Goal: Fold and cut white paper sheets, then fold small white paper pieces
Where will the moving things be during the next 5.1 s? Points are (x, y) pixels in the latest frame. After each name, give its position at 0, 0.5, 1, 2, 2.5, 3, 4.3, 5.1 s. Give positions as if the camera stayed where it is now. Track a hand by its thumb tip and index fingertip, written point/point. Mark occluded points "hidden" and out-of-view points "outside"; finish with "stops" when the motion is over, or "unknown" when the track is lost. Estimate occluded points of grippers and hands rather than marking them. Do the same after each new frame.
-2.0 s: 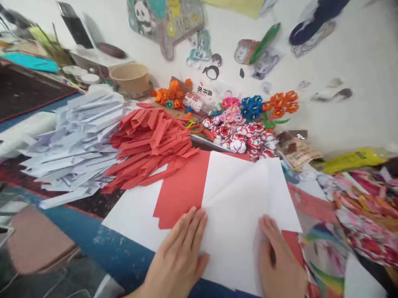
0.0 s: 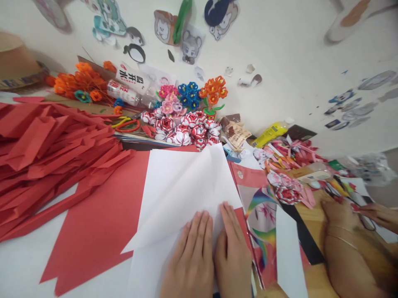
folded white paper sheet: (194, 189) (194, 189) (195, 189) (195, 189) (194, 189) (195, 190) (192, 194) (187, 198)
left hand: (206, 253)/(212, 223) (207, 251)/(213, 222) (191, 245)/(193, 217) (190, 245)/(190, 217) (191, 243)/(190, 216) (192, 243)/(194, 217) (152, 262)/(157, 231) (123, 297)/(124, 257)
right hand: (225, 231)/(222, 203) (225, 234)/(216, 208) (226, 233)/(217, 208) (224, 233)/(216, 209) (224, 234)/(216, 209) (233, 236)/(224, 211) (212, 233)/(202, 214) (211, 234)/(202, 214)

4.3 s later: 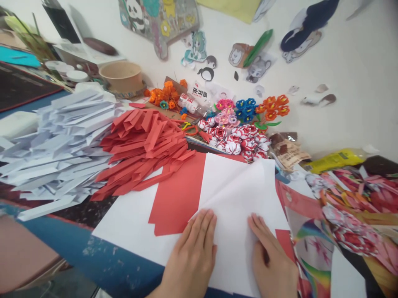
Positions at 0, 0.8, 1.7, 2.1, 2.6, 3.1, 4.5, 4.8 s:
folded white paper sheet: (246, 199) (242, 200) (255, 197) (263, 200) (253, 198) (250, 198) (240, 199) (234, 198)
left hand: (213, 240)/(217, 218) (192, 255)/(195, 228) (234, 233)/(243, 220) (248, 201)/(251, 197) (249, 176)/(247, 172) (248, 170)/(251, 162) (238, 186)/(245, 176) (213, 213)/(223, 198)
right hand: (262, 241)/(251, 220) (262, 240)/(251, 219) (263, 244)/(250, 219) (265, 245)/(251, 218) (264, 243)/(250, 217) (262, 241)/(249, 218) (247, 186)/(246, 178) (246, 186)/(246, 179)

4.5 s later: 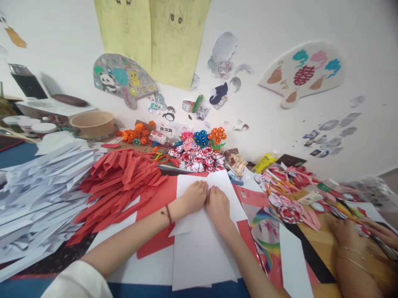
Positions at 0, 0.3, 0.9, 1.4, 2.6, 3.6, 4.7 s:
folded white paper sheet: (208, 207) (203, 207) (203, 207) (203, 205) (228, 189) (193, 179) (194, 196)
left hand: (204, 196)/(209, 188) (188, 223)/(195, 209) (169, 278)/(166, 262) (192, 199)/(188, 201) (190, 154)/(197, 147) unknown
right hand: (211, 195)/(211, 189) (211, 195)/(210, 189) (211, 193)/(210, 191) (211, 194)/(210, 191) (239, 186)/(236, 175) (205, 201)/(197, 194) (213, 188)/(217, 182)

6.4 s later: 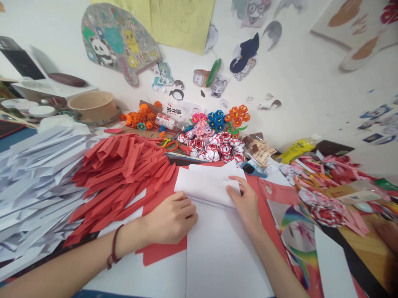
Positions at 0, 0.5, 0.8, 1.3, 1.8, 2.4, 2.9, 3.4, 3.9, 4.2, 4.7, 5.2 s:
left hand: (193, 215)/(190, 220) (192, 201)/(204, 188) (195, 205)/(205, 187) (197, 207)/(205, 187) (197, 209)/(204, 188) (198, 215)/(200, 196) (189, 218)/(196, 205) (177, 188)/(171, 191) (178, 196)/(172, 200) (174, 203)/(172, 202) (176, 200)/(171, 202) (176, 200)/(168, 206)
right hand: (230, 186)/(230, 179) (231, 187)/(232, 177) (234, 187)/(234, 176) (209, 205)/(201, 187) (212, 208)/(202, 188) (213, 210)/(201, 189) (214, 210)/(202, 190) (213, 210)/(203, 190) (213, 212)/(204, 193) (215, 214)/(204, 196) (215, 214)/(203, 195) (205, 210)/(196, 192)

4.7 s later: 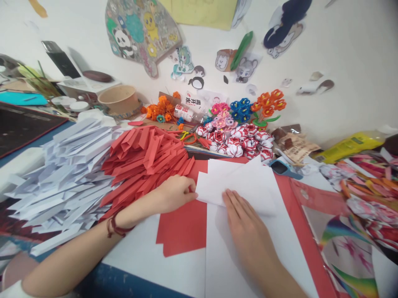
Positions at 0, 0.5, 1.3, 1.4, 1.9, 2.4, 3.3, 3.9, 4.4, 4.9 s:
right hand: (237, 215)/(226, 194) (226, 210)/(217, 189) (221, 210)/(210, 191) unknown

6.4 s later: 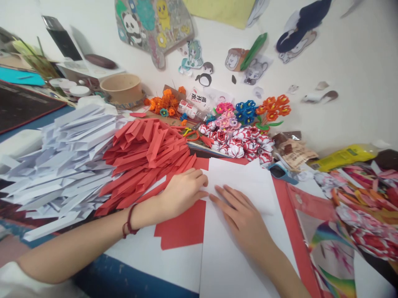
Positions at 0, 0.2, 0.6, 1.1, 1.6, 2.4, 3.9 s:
left hand: (207, 193)/(203, 186) (209, 190)/(211, 176) (215, 191)/(224, 181) (251, 207)/(268, 199) (256, 211)/(273, 209) (254, 216)/(281, 216) (253, 217)/(272, 220)
right hand: (228, 209)/(211, 196) (231, 210)/(211, 196) (234, 212)/(215, 199) (264, 222)/(259, 198) (296, 235)/(274, 209) (291, 228)/(272, 211) (275, 216)/(273, 209)

